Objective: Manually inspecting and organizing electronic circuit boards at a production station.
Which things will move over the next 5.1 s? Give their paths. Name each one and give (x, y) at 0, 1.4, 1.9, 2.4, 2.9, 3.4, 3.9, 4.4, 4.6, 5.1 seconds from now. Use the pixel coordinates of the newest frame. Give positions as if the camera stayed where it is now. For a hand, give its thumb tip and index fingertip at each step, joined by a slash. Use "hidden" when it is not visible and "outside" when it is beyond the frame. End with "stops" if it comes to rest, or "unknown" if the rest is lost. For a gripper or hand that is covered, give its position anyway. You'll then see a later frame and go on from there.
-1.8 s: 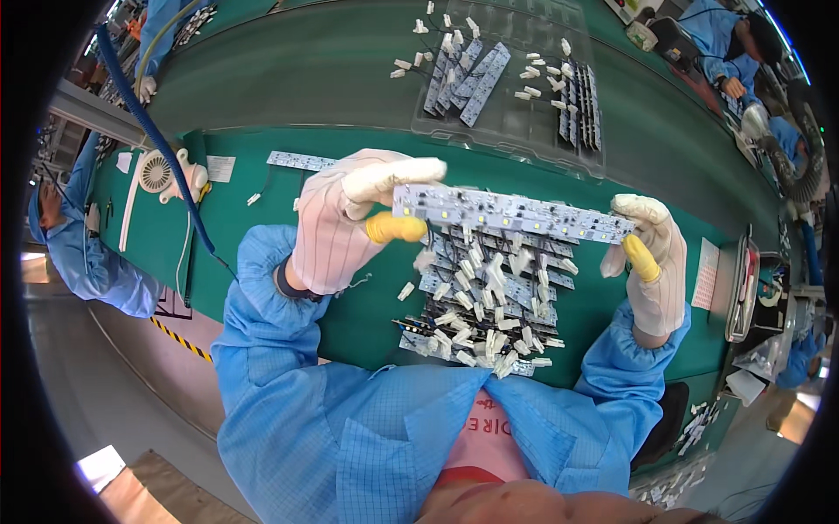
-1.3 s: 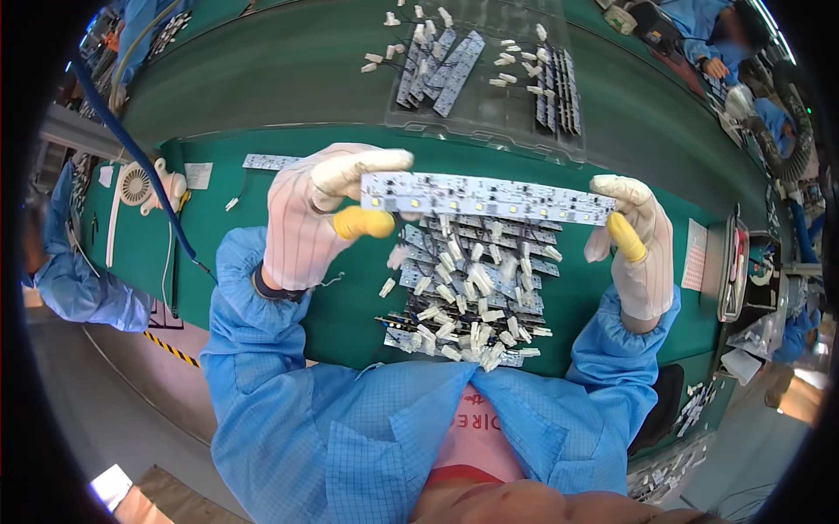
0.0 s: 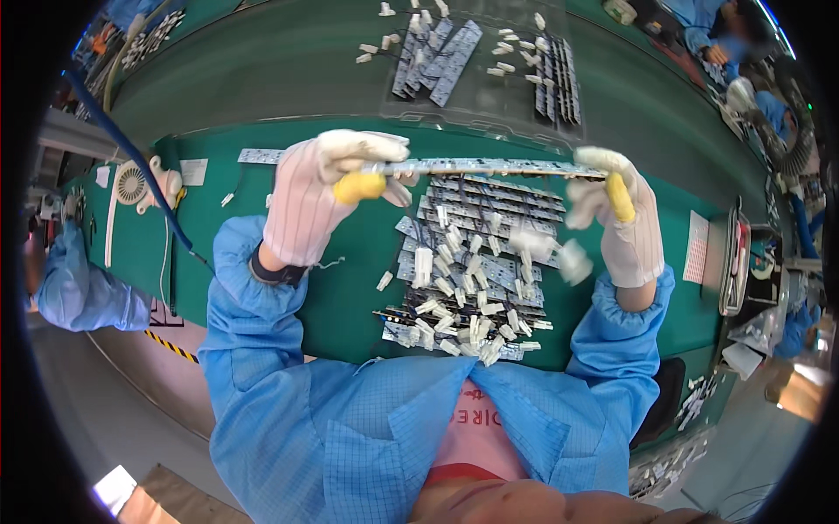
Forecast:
long white LED circuit board with wires: (488, 168) (484, 181) (455, 189) (462, 183) (480, 179) (483, 171) (443, 166) (284, 162) (283, 155) (285, 153)
left hand: (383, 176)/(390, 150) (359, 171)/(370, 161) (366, 172)/(375, 122) (381, 197)/(383, 122) (368, 165)/(389, 154) (362, 144)/(383, 137) (331, 130)/(366, 112) (230, 139)/(235, 132) (221, 130)/(230, 122) (238, 131)/(240, 115)
right hand: (623, 182)/(585, 158) (627, 196)/(585, 195) (578, 225)/(568, 184) (604, 213)/(590, 190) (598, 181)/(577, 195) (607, 175)/(570, 189) (558, 205)/(548, 165) (533, 208)/(523, 182) (530, 203)/(520, 187) (532, 205)/(518, 203)

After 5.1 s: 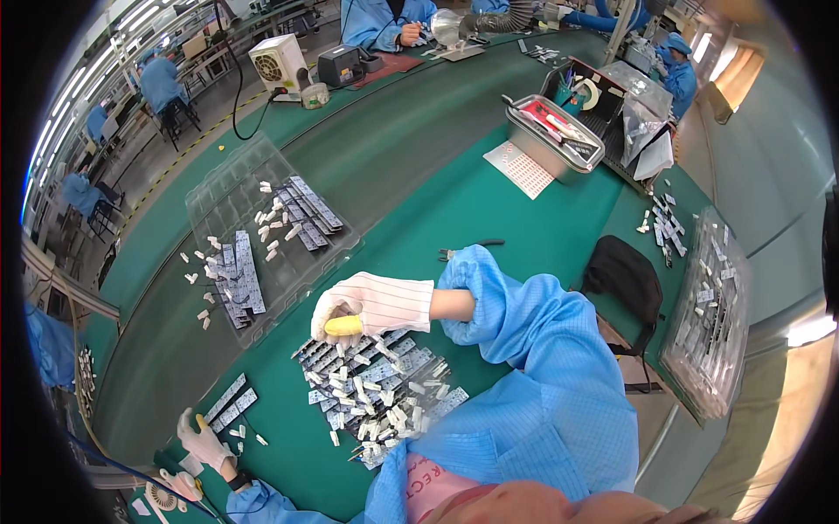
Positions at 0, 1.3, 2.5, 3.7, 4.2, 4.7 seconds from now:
long white LED circuit board with wires: (233, 411) (209, 430) stops
long white LED circuit board with wires: (319, 339) (322, 346) (321, 351) (313, 363) stops
left hand: (193, 420)/(185, 409) (279, 404)/(266, 380) (300, 421)/(268, 389) (268, 420)/(243, 383) (253, 400)/(240, 375) (255, 409)/(233, 377)
right hand: (327, 331)/(324, 336) (342, 310)/(336, 285) (355, 280)/(347, 260) (354, 316)/(352, 287) (356, 320)/(340, 296) (357, 319)/(340, 293)

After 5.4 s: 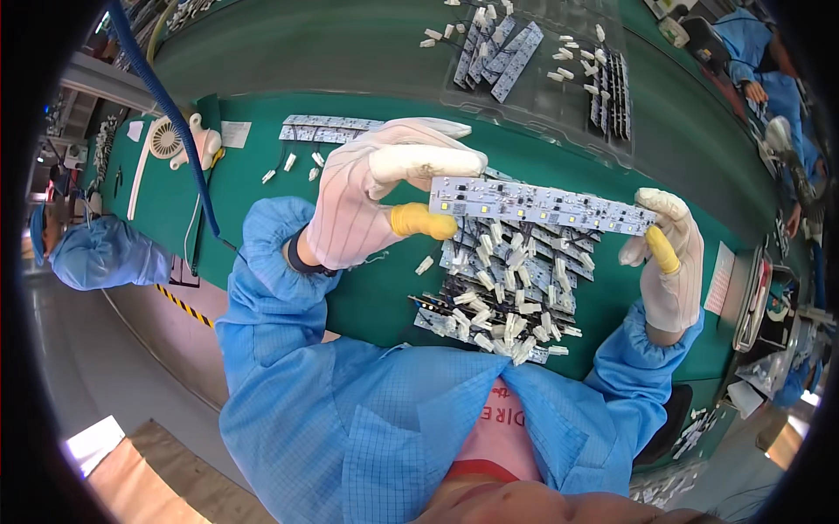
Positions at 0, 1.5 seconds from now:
long white LED circuit board with wires: (545, 206) (546, 180)
left hand: (454, 238)/(473, 166) (445, 163)/(458, 145)

